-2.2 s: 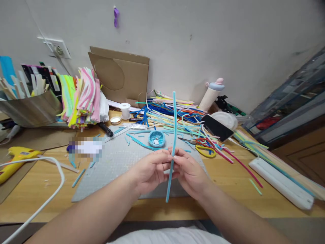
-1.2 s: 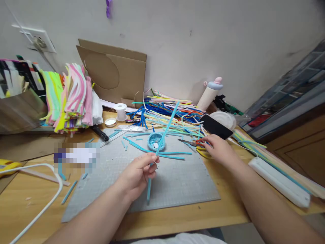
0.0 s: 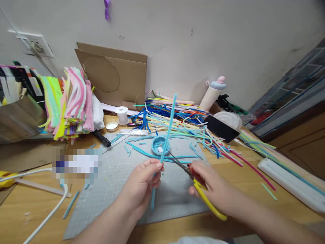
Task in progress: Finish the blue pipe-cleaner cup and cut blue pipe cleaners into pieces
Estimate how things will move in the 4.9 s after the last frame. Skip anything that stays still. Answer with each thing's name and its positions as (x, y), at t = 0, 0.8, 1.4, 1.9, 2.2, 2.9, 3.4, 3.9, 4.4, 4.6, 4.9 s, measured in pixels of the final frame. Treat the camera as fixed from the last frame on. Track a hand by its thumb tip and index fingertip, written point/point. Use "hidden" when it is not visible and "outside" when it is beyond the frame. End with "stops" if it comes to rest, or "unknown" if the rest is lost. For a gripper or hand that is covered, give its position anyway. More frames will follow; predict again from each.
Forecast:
red and yellow scissors: (197, 181) (193, 205) (194, 213) (231, 186) (202, 143) (203, 138) (202, 139) (202, 138) (196, 144) (197, 144) (201, 148)
single blue pipe cleaner: (165, 148) (194, 161) (182, 168) (182, 168) (182, 168) (182, 168) (182, 168) (185, 166) (176, 120) (177, 126) (166, 138)
short blue pipe cleaner piece: hidden hidden hidden (128, 182) (156, 176) (144, 155) (108, 162) stops
pair of long blue pipe cleaners: (156, 157) (156, 157) (156, 157) (156, 157) (156, 157) (156, 157) (156, 157) (172, 162) (199, 139) (192, 146) (199, 164)
left hand: (164, 164)/(161, 169) (176, 184)/(175, 185) (176, 188)/(172, 191) (161, 178)/(164, 183) (166, 173)/(173, 171) (142, 141)/(138, 139) (149, 147)/(148, 147) (179, 167)/(180, 167) (181, 124)/(180, 130) (181, 137)/(180, 143) (185, 163)/(187, 179)
right hand: (187, 188)/(192, 181) (186, 210)/(194, 209) (183, 216)/(192, 226) (232, 176)/(232, 202) (199, 144)/(204, 147) (201, 138)/(200, 137) (200, 138)/(199, 138) (200, 138)/(199, 137) (196, 145)/(196, 141) (196, 144)/(194, 139) (190, 154)/(186, 161)

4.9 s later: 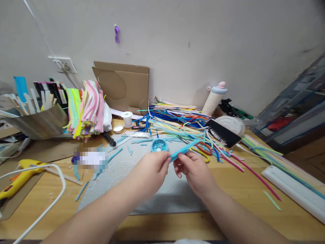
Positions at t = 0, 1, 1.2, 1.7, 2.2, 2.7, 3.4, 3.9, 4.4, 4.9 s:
single blue pipe cleaner: (157, 138) (139, 160) stops
pair of long blue pipe cleaners: (172, 157) (176, 177) (176, 181) (183, 174) (173, 192) (163, 195) (162, 197) (161, 194) (167, 198) (162, 197)
left hand: (172, 160)/(173, 174) (170, 192)/(175, 207) (168, 195)/(176, 213) (162, 196)/(170, 212) (161, 198)/(153, 209) (152, 189)/(150, 188) (157, 193)/(154, 194) (158, 194)/(156, 190) (154, 193)/(161, 187) (154, 192)/(156, 192)
right hand: (177, 153)/(175, 159) (188, 169)/(186, 163) (170, 180)/(168, 182) (185, 169)/(184, 167) (174, 197)/(175, 204) (160, 196)/(163, 209) (159, 193)/(163, 207) (156, 194)/(161, 206) (160, 189)/(160, 200) (157, 192)/(160, 204)

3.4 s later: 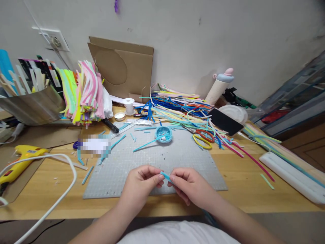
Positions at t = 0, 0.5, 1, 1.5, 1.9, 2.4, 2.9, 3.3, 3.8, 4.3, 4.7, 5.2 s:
left hand: (166, 176)/(162, 176) (167, 176)/(164, 173) (163, 176)/(170, 170) (163, 175)/(164, 175) (166, 180)/(163, 181) (161, 176)/(160, 179) (163, 174)/(163, 177) (165, 176)/(164, 179) stops
right hand: (168, 175)/(171, 188) (166, 176)/(170, 187) (169, 171)/(169, 181) (166, 174)/(168, 185) (166, 177)/(169, 187) (164, 176)/(166, 185) (165, 178)/(164, 191) (164, 180)/(166, 193) (165, 181)/(164, 193) (164, 179)/(166, 193) stops

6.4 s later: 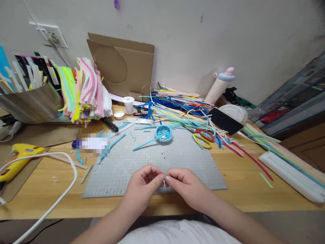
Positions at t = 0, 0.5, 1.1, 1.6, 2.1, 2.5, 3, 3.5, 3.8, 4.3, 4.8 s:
red and yellow scissors: (202, 137) (202, 137) (202, 137) (202, 135) (224, 127) (176, 154) (182, 157) stops
pair of long blue pipe cleaners: (166, 180) (167, 172) (162, 176) (167, 186) (168, 187) (159, 190) (113, 188) (99, 193) (98, 194) (95, 195) (93, 196)
left hand: (165, 174)/(163, 178) (153, 168)/(151, 173) (120, 181)/(116, 186) (120, 180)/(117, 186) (120, 180)/(117, 186) (108, 185)/(105, 192) (101, 187)/(99, 194) (81, 194)/(82, 190) (78, 213)/(83, 204) (81, 214)/(88, 198) (82, 214)/(89, 195)
right hand: (165, 178)/(169, 190) (173, 174)/(174, 182) (199, 160)/(205, 167) (206, 140)/(204, 134) (213, 134)/(208, 123) (178, 158)/(176, 151) (130, 189)/(114, 182) (119, 203)/(103, 194) (118, 202)/(102, 193) (114, 202)/(98, 195) (109, 201)/(99, 198)

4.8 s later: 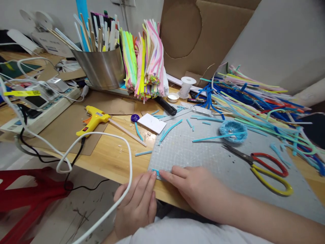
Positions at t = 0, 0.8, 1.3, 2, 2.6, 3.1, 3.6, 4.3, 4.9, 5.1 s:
pair of long blue pipe cleaners: (158, 174) (162, 175) (162, 176) (196, 186) (191, 185) (193, 184) (209, 186) (213, 187) (212, 191) (212, 191)
left hand: (152, 190)/(158, 173) (157, 194)/(158, 176) (158, 193)/(159, 176) (156, 191)/(161, 176) (157, 191)/(164, 176) (158, 191)/(164, 177) (155, 190)/(165, 176) stops
right hand: (176, 186)/(162, 178) (170, 175)/(163, 181) (169, 174)/(159, 178) (187, 190)/(176, 177) (202, 191)/(187, 182) (212, 188)/(192, 183) (227, 192)/(210, 186) (236, 196)/(219, 197) (224, 193)/(218, 195) (224, 193)/(219, 195)

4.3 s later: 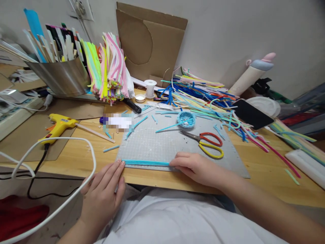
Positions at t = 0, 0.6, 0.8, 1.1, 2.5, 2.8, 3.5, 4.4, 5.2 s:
red and yellow scissors: (204, 142) (204, 142) (204, 142) (204, 142) (204, 142) (204, 142) (204, 142) (204, 142) (230, 153)
pair of long blue pipe cleaners: (165, 164) (166, 167) (165, 167) (165, 167) (213, 125) (247, 124) (237, 122) (239, 135) (234, 102)
left hand: (121, 177)/(126, 163) (121, 178)/(126, 163) (121, 178)/(126, 162) (121, 178)/(126, 163) (157, 169)/(166, 166) (228, 144)/(227, 141) (235, 140)/(230, 142) (224, 142)/(218, 147) (210, 121)/(206, 128)
right hand: (180, 166)/(170, 170) (174, 167)/(171, 170) (174, 166)/(171, 169) (174, 166)/(172, 169) (214, 143)/(213, 146) (243, 135)/(238, 137) (235, 138)/(233, 139) (217, 143)/(214, 141) unknown

